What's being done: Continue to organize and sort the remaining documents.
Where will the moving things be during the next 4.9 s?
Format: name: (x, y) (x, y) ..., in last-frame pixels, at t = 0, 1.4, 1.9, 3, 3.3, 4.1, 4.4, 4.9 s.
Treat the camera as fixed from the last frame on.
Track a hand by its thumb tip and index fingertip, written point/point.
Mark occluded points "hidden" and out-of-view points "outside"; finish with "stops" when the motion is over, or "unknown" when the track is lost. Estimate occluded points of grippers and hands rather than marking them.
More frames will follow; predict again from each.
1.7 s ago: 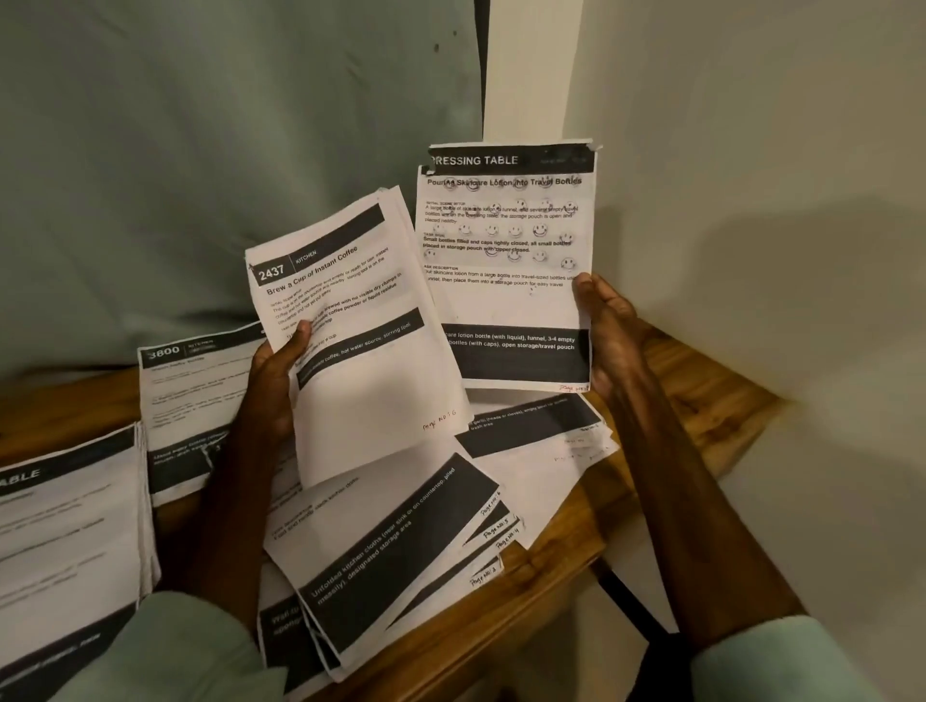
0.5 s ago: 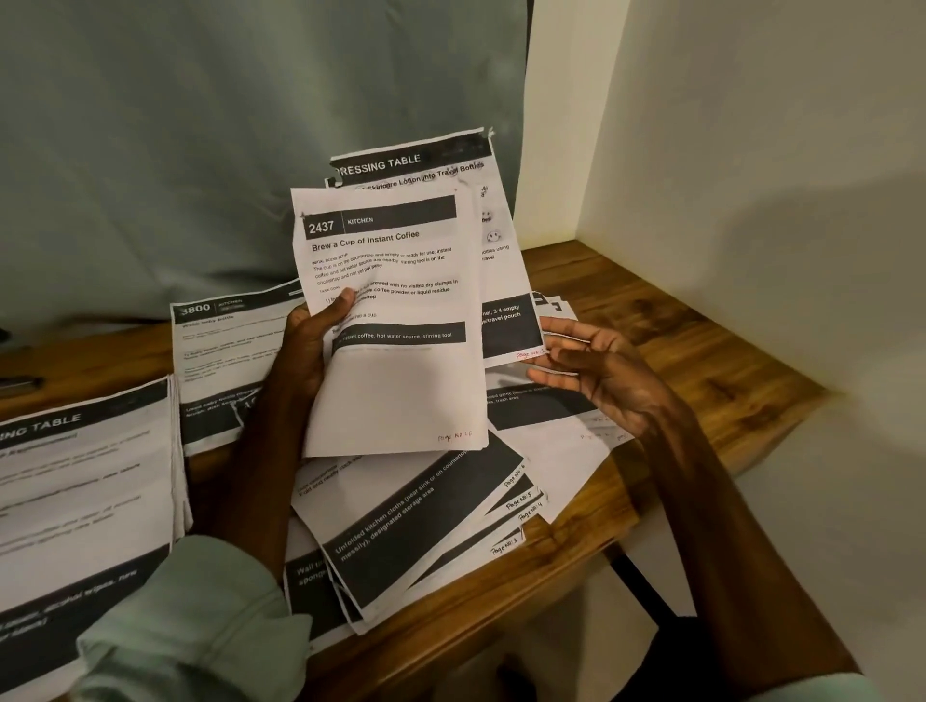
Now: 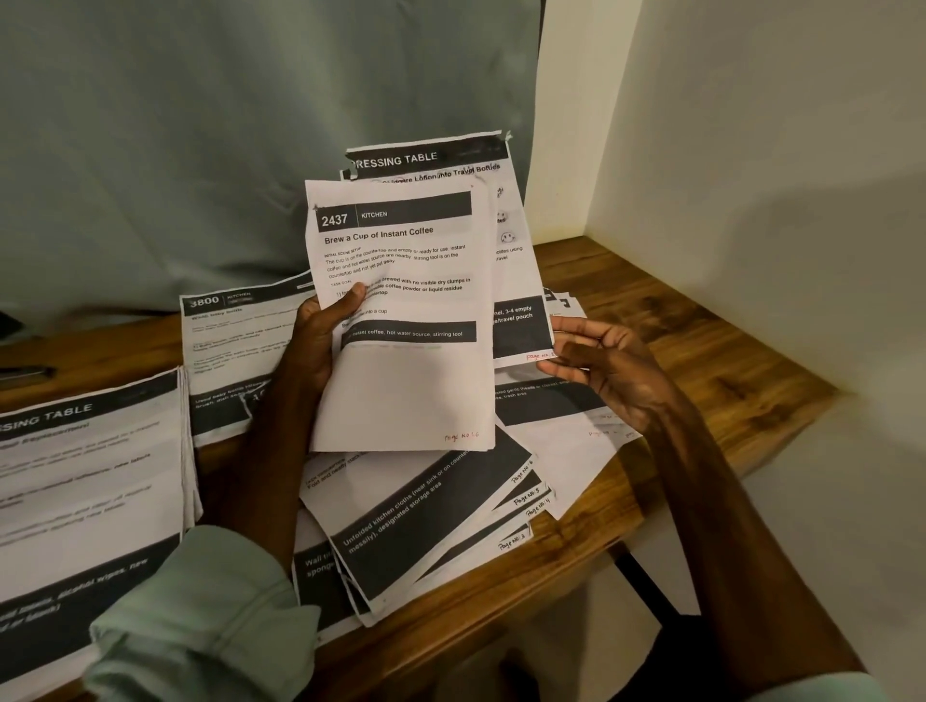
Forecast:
stack of printed papers with 2437 coffee sheet: (402, 316) (422, 338) (423, 341) (335, 271) (310, 251) (408, 308) stops
dressing table sheet with smiley doodles: (499, 246) (536, 266) (558, 283) (517, 289) (461, 374) (416, 485) stops
1670 peel garlic sheet: (543, 388) (543, 388) (543, 388) (543, 388) (543, 388) (543, 388) (559, 351) (559, 332)
left hand: (365, 293)/(367, 281) (383, 308)/(384, 294) (383, 307)/(383, 296) unknown
right hand: (555, 345)/(546, 326) (545, 290)/(545, 282) (588, 303)/(586, 295) (571, 307)/(568, 301) (500, 342)/(496, 333) (560, 345)/(578, 341) (573, 363)/(603, 352) (590, 349)/(610, 355)

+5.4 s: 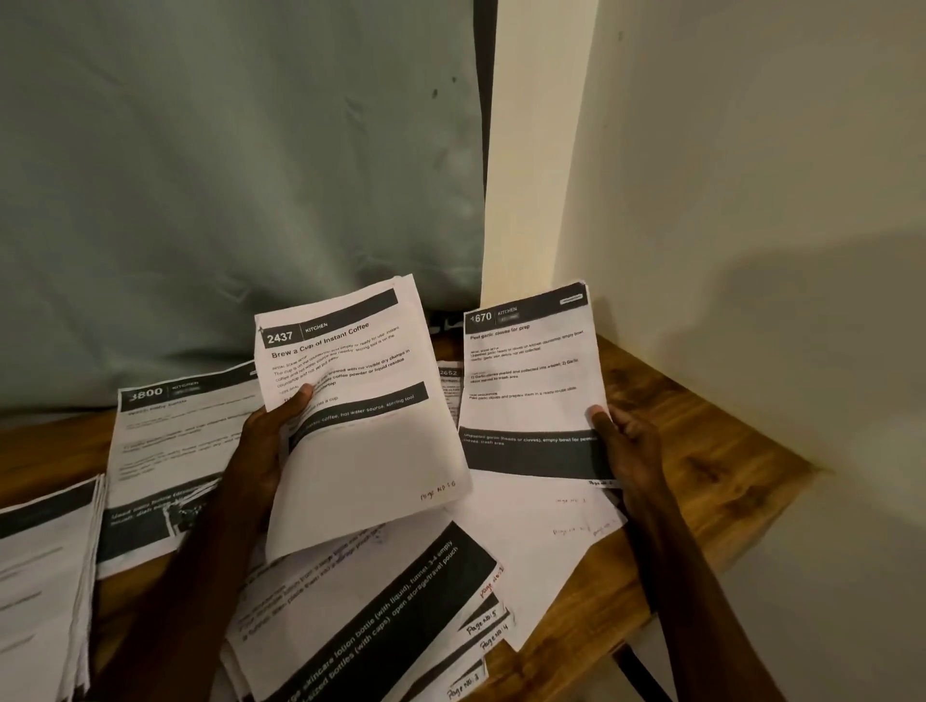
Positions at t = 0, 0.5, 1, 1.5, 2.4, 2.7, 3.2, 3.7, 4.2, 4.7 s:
stack of printed papers with 2437 coffee sheet: (359, 412) (360, 415) (358, 415) (356, 412) (331, 377) (366, 384) (369, 412) (380, 435) (380, 431) (381, 423)
1670 peel garlic sheet: (532, 388) (534, 367) (539, 373) (538, 364) (369, 578) (379, 582) stops
2652 screen cleaning sheet: (535, 528) (535, 528) (535, 528) (535, 528) (535, 528) (535, 528) (504, 433) (503, 376) (534, 342) (524, 323)
left hand: (314, 392)/(318, 380) (314, 393)/(319, 381) (312, 389)/(316, 376) (312, 391)/(317, 377) (283, 346)/(278, 332) (320, 364)/(312, 355) (324, 390)/(326, 381) (335, 391)/(337, 384) (337, 390)/(335, 380) (338, 393)/(336, 388)
right hand: (595, 411)/(586, 414) (605, 403)/(595, 403) (605, 400)/(593, 399) (592, 405)/(583, 397) (432, 480)/(429, 457) (503, 442)/(505, 434) (528, 427)/(553, 407) (543, 368)/(548, 364) (566, 357)/(569, 355) (546, 355)/(549, 352)

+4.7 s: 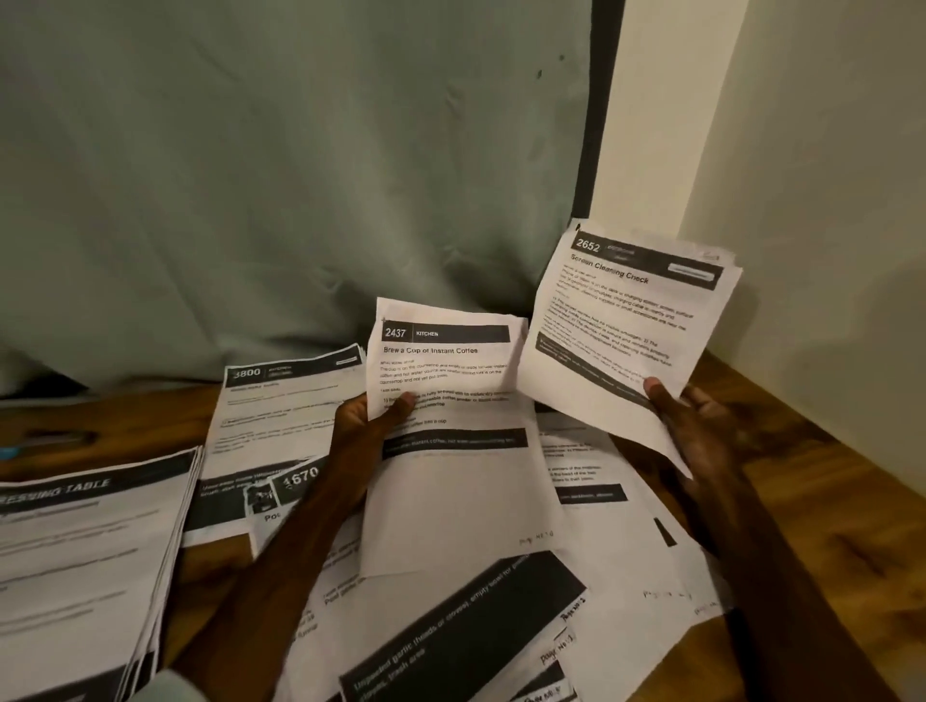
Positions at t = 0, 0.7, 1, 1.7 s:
stack of printed papers with 2437 coffee sheet: (453, 434) (403, 464) (468, 438) (416, 404)
2652 screen cleaning sheet: (625, 340) (510, 422) (471, 432) (414, 394)
left hand: (411, 398)/(411, 391) (390, 373)/(411, 373) (423, 412)/(416, 391) (375, 396)/(383, 373)
right hand: (650, 381)/(654, 376) (564, 408)/(581, 405) (589, 380)/(573, 409) (562, 482)/(600, 438)

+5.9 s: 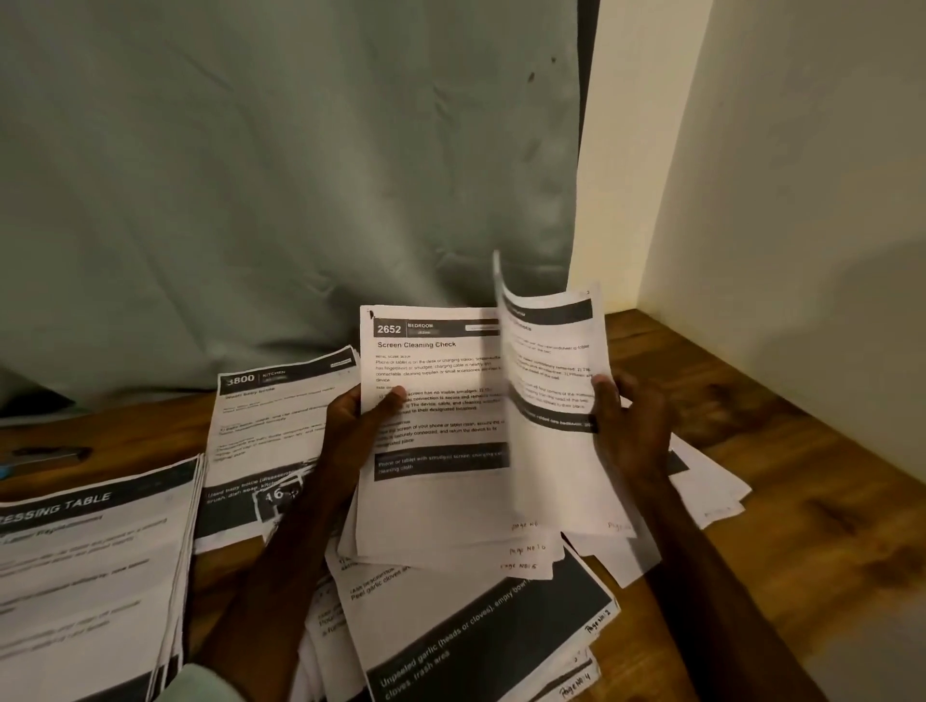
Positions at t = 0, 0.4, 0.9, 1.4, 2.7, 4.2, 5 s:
stack of printed papers with 2437 coffee sheet: (437, 441) (384, 466) (444, 446) (425, 420) (455, 457) (451, 450) (454, 445)
2652 screen cleaning sheet: (438, 427) (389, 430) hidden hidden hidden hidden hidden
3406 change bed sheets page: (561, 405) (497, 447) (447, 436) (425, 409) (365, 404) (366, 383) (359, 351)
2945 empty suitcase sheet: (680, 485) (680, 485) (608, 463) (605, 452) (493, 444) (473, 464) hidden
3565 retrieve medication sheet: (723, 510) (723, 510) (723, 510) (723, 510) (723, 510) (625, 353) (470, 411)
left hand: (400, 394)/(397, 387) (393, 382)/(407, 383) (395, 398)/(387, 376) (375, 386)/(371, 366) (401, 394)/(401, 387) (410, 408)/(398, 387) (385, 367)/(400, 386)
right hand: (598, 377)/(596, 370) (538, 397)/(546, 377) (598, 415)/(650, 415) (626, 423)/(656, 420) (521, 402)/(518, 397) (643, 367)/(652, 365) (505, 401)/(525, 383)

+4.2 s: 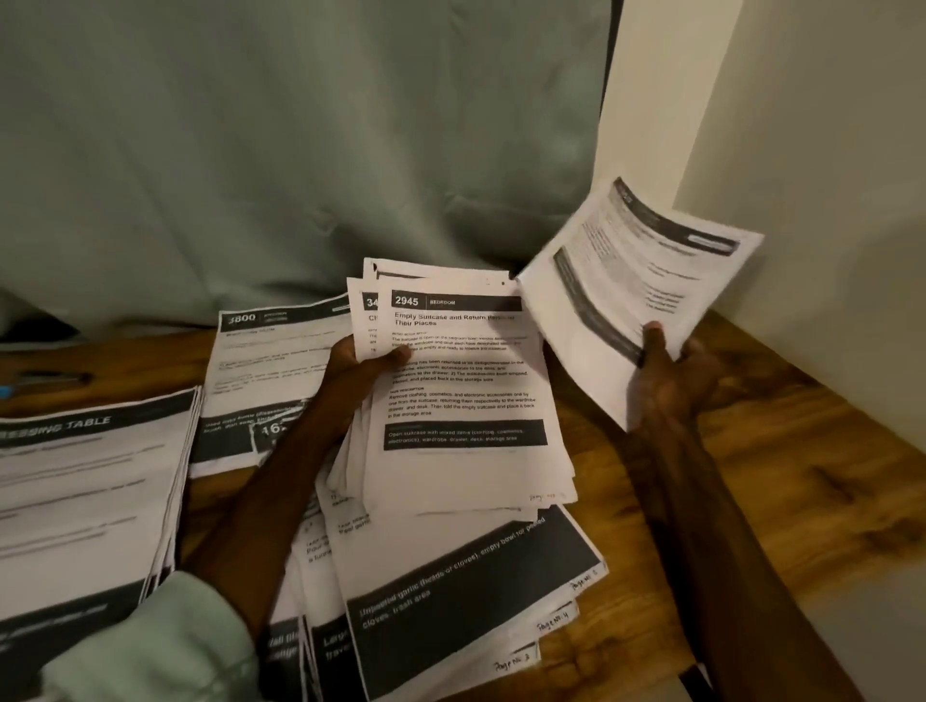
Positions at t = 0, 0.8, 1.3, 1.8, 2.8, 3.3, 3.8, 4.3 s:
stack of printed papers with 2437 coffee sheet: (449, 398) (456, 390) (415, 326) (230, 539) (172, 516) (343, 673) (452, 684) (481, 663)
3406 change bed sheets page: (365, 326) (363, 286) (183, 191) hidden hidden hidden hidden hidden
2945 empty suitcase sheet: (463, 398) hidden hidden hidden hidden hidden (499, 614) (498, 619)
3565 retrieve medication sheet: (634, 297) (461, 351) (452, 290) (311, 477) (285, 455) (363, 626) (331, 594) (309, 603)
left hand: (408, 352)/(397, 332) (383, 308)/(399, 329) (338, 225)/(362, 229) (294, 355)/(284, 324) (269, 262)/(279, 259) (292, 494)/(294, 485) (249, 492)/(259, 477) (237, 512)/(241, 494)
right hand: (653, 323)/(662, 321) (505, 349)/(528, 334) (519, 311)/(539, 281) (439, 389)/(463, 348) (436, 324)/(450, 282) (471, 493)/(466, 475) (501, 482)/(496, 478) (488, 483)/(508, 463)

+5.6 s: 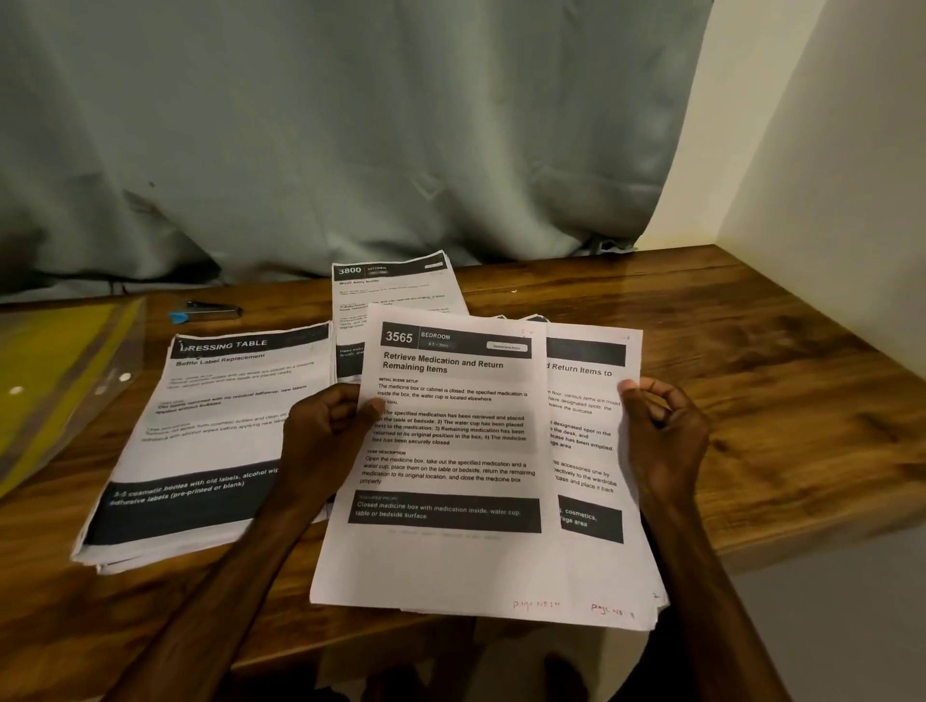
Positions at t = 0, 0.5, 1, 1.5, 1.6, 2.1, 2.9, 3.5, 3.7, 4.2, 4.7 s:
stack of printed papers with 2437 coffee sheet: (596, 485) (568, 550) (573, 549) (573, 549) (573, 549) (573, 549) (567, 516) (569, 538) (569, 556) (580, 553) (580, 553)
3406 change bed sheets page: hidden hidden (580, 538) (580, 538) (580, 538) (580, 538) (563, 500) (570, 484) (575, 472) (615, 348) (557, 339)
2945 empty suitcase sheet: (593, 475) (586, 484) (641, 369) (625, 352) (622, 352) (569, 349) (407, 452) (411, 461) (412, 461) (418, 453) (423, 466)
3565 retrieve medication sheet: (446, 463) (440, 458) (441, 452) (410, 439) (407, 436) (412, 441) (518, 542) (527, 542) (529, 544) (540, 524) (543, 520)
left hand: (378, 404)/(378, 392) (374, 401)/(373, 391) (361, 404)/(370, 408) (336, 396)/(351, 389) (321, 390)/(339, 383) (333, 390)/(352, 378) (360, 400)/(347, 370) (368, 404)/(355, 379) (369, 403)/(356, 377) (367, 403)/(332, 353) (361, 410)/(380, 398)
right hand: (625, 382)/(629, 384) (587, 407)/(622, 376) (732, 336)/(738, 326) (701, 342)/(707, 339) (698, 349)/(702, 347) (646, 339)/(645, 339) (562, 420)/(603, 408) (576, 413)/(592, 412) (588, 395)/(592, 408) (725, 269)/(700, 290) (653, 320)/(646, 325)

